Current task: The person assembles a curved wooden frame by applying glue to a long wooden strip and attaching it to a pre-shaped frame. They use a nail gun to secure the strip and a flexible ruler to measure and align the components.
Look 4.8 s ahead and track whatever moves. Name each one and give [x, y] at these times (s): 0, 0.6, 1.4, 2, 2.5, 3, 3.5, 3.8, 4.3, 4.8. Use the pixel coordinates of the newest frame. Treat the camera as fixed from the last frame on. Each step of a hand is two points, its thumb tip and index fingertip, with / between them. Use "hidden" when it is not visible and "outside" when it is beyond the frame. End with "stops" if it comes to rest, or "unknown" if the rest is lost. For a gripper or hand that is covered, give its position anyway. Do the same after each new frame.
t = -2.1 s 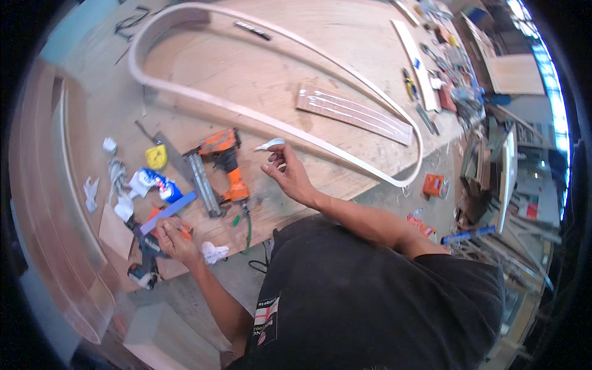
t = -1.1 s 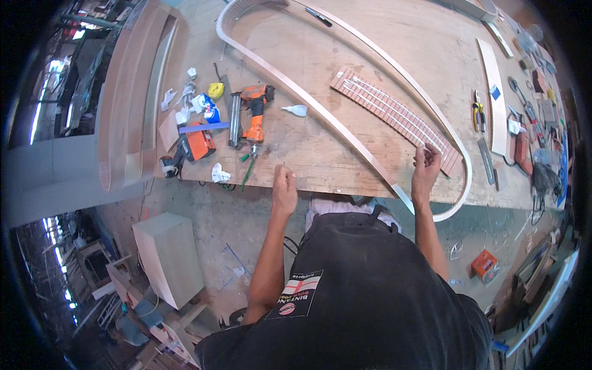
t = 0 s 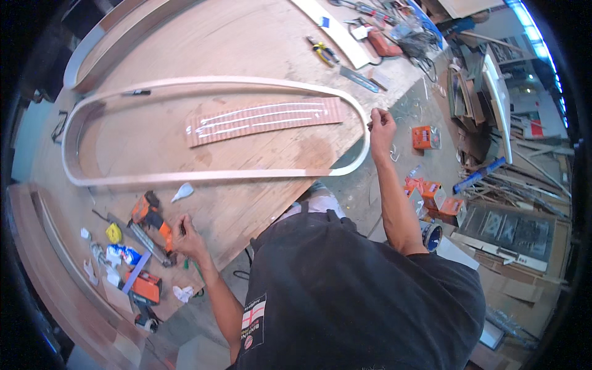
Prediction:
blue glue spreader card: [325, 22] [325, 22] [333, 31] [326, 102] [330, 102] [244, 128] [300, 116] [251, 131] [231, 132] [214, 136]
left hand: [184, 217]/[184, 215] [235, 224]/[246, 232] [242, 203]/[217, 196] [197, 156]/[186, 128] [200, 157]/[188, 137] stops
right hand: [373, 111]/[371, 113] [351, 52]/[351, 52] [332, 31]/[332, 25] [329, 100]/[329, 91] [332, 105]/[333, 101] [254, 130]/[252, 124] [302, 120]/[302, 116] [260, 137]/[257, 130] [235, 140]/[236, 136] [221, 141]/[221, 138]

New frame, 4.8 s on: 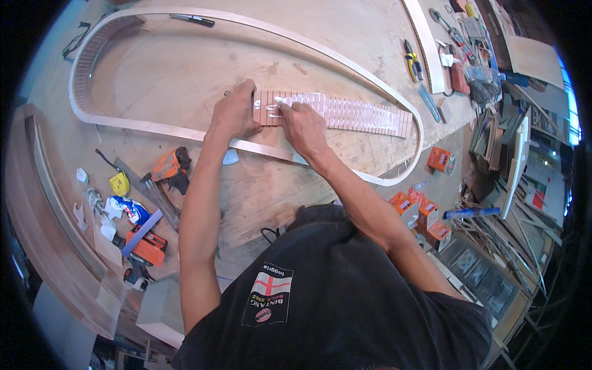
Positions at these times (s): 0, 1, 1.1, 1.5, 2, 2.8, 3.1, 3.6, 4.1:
blue glue spreader card: [281, 107] [266, 108] [268, 110] [264, 111] [315, 112] [397, 129] [319, 111] [287, 114] [356, 122]
left hand: [257, 125]/[252, 93] [260, 124]/[254, 91] [259, 126]/[254, 92] [260, 124]/[254, 92] [255, 122]/[254, 91] [245, 126]/[244, 89] [247, 121]/[247, 81] [250, 110]/[254, 76] [246, 120]/[247, 88]
right hand: [287, 116]/[286, 112] [284, 105]/[269, 104] [284, 105]/[271, 103] [281, 102]/[267, 105] [331, 105]/[316, 107] [405, 124]/[394, 123] [336, 106]/[322, 108] [299, 101]/[286, 108] [372, 120]/[357, 121]

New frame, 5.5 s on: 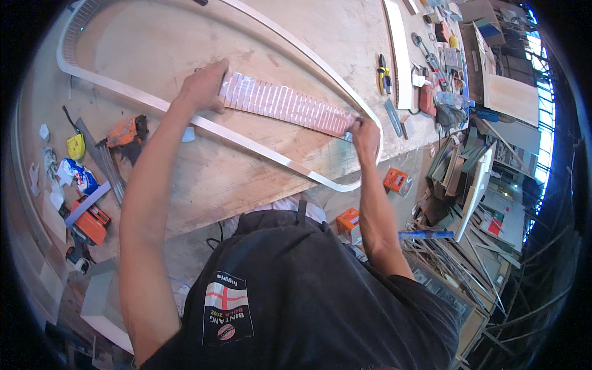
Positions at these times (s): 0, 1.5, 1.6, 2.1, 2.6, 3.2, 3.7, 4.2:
blue glue spreader card: [352, 129] [346, 116] [309, 110] [321, 118] [322, 97] [351, 121] [374, 133] [390, 161]
blue and white glue pouch: [80, 177] [80, 177] [80, 177] [80, 177] [80, 177] [86, 168] [100, 155] [305, 113]
grooved wooden strip: [289, 105] [290, 107] [302, 109] [299, 109] [300, 102] [290, 104] stops
left hand: [220, 107]/[222, 70] [222, 108]/[225, 72] [222, 108]/[225, 70] [221, 109]/[227, 68] [236, 95]/[220, 66] [91, 160]/[73, 180] [102, 141]/[84, 124] [297, 115]/[288, 109]
right hand: [355, 121]/[359, 121] [346, 114]/[348, 112] [309, 117]/[309, 111] [321, 120]/[323, 120] [324, 97]/[326, 94] [355, 122]/[356, 117] [377, 136]/[380, 131] [393, 164]/[393, 160]

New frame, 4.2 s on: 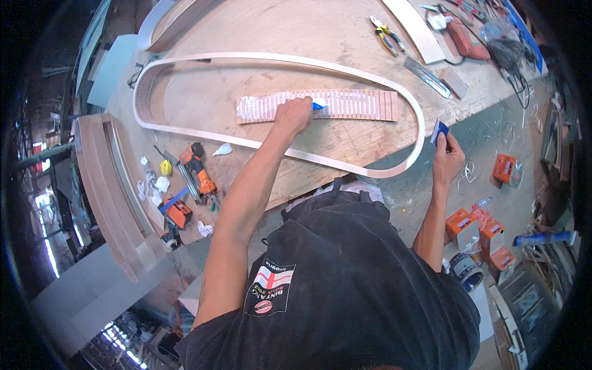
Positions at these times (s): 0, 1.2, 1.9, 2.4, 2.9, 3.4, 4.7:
blue glue spreader card: [439, 131] [364, 108] [323, 100] [304, 98] [280, 105] [351, 106] [305, 107]
blue and white glue pouch: [313, 106] [275, 105] [270, 113] [218, 103] [233, 109] [237, 113] [252, 116]
grooved wooden strip: [321, 105] [321, 105] [321, 105] [299, 107] [309, 106] [312, 104] [326, 103]
left hand: [310, 111]/[304, 108] [283, 110]/[274, 106] [280, 121]/[272, 113] [224, 94]/[215, 85] [236, 101]/[225, 95] [243, 103]/[225, 96] [258, 100]/[246, 96]
right hand: [442, 134]/[445, 130] [369, 114]/[370, 107] [322, 104]/[326, 102] [307, 101]/[306, 96] [289, 107]/[279, 104] [360, 107]/[354, 107] [315, 106]/[307, 107]

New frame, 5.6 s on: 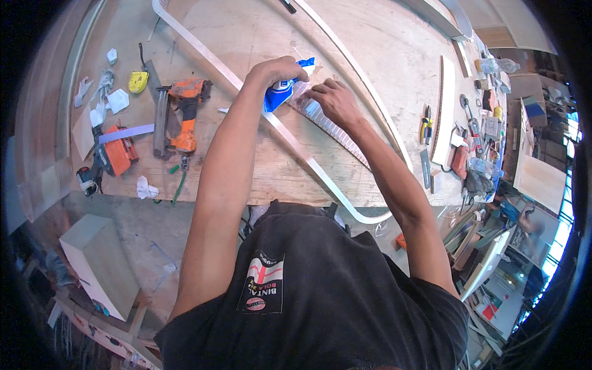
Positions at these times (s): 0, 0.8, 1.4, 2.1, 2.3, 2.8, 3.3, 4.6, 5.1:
blue glue spreader card: [303, 100] [301, 92] [291, 76] [322, 111] [344, 130] [380, 168] [408, 168] [342, 121] [358, 152]
blue and white glue pouch: [285, 87] [275, 83] [268, 78] [276, 93] [272, 93] [272, 90] [261, 89] [266, 95] [265, 95]
grooved wooden strip: [331, 127] [327, 123] [319, 116] [338, 127] [338, 125] [339, 125] stops
left hand: [305, 80]/[294, 79] [300, 73]/[294, 76] [293, 67]/[289, 69] [295, 88]/[282, 67] [294, 89]/[280, 67] [293, 87]/[275, 67] [290, 83]/[279, 69] [290, 89]/[283, 72] [291, 88]/[282, 71]
right hand: [321, 102]/[310, 98] [310, 101]/[300, 92] [299, 84]/[294, 79] [330, 117]/[322, 113] [352, 138]/[344, 133] [388, 175]/[380, 169] [409, 174]/[410, 171] [341, 125]/[342, 128] [361, 163]/[355, 153]

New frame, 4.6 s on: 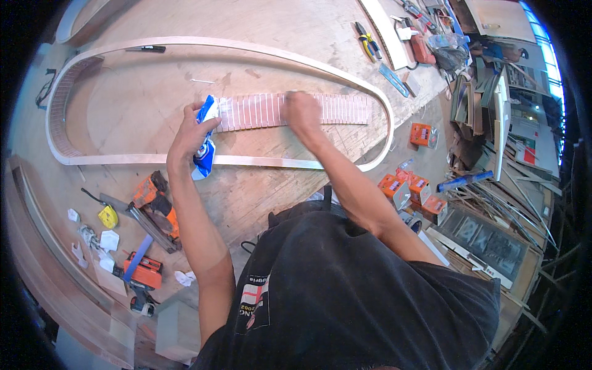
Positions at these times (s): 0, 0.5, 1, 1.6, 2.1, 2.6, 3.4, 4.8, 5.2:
blue glue spreader card: [288, 99] [322, 115] [294, 103] [231, 112] [325, 108] [349, 111] [286, 112] [313, 133] [312, 173]
blue and white glue pouch: [206, 139] [205, 139] [197, 131] [203, 128] [214, 128] [203, 122] [215, 127] [242, 216] [237, 269]
left hand: [219, 118]/[202, 105] [219, 117]/[201, 105] [205, 108]/[202, 107] [214, 103]/[213, 104] [227, 105]/[201, 102] [212, 102]/[189, 102] [227, 107]/[198, 100] [247, 207]/[244, 207] [238, 260]/[235, 261]
right hand: [289, 103]/[292, 104] [332, 123]/[320, 118] [303, 110]/[295, 104] [241, 112]/[235, 114] [333, 111]/[323, 111] [360, 112]/[350, 107] [291, 117]/[293, 116] [321, 137]/[313, 133] [318, 174]/[311, 170]

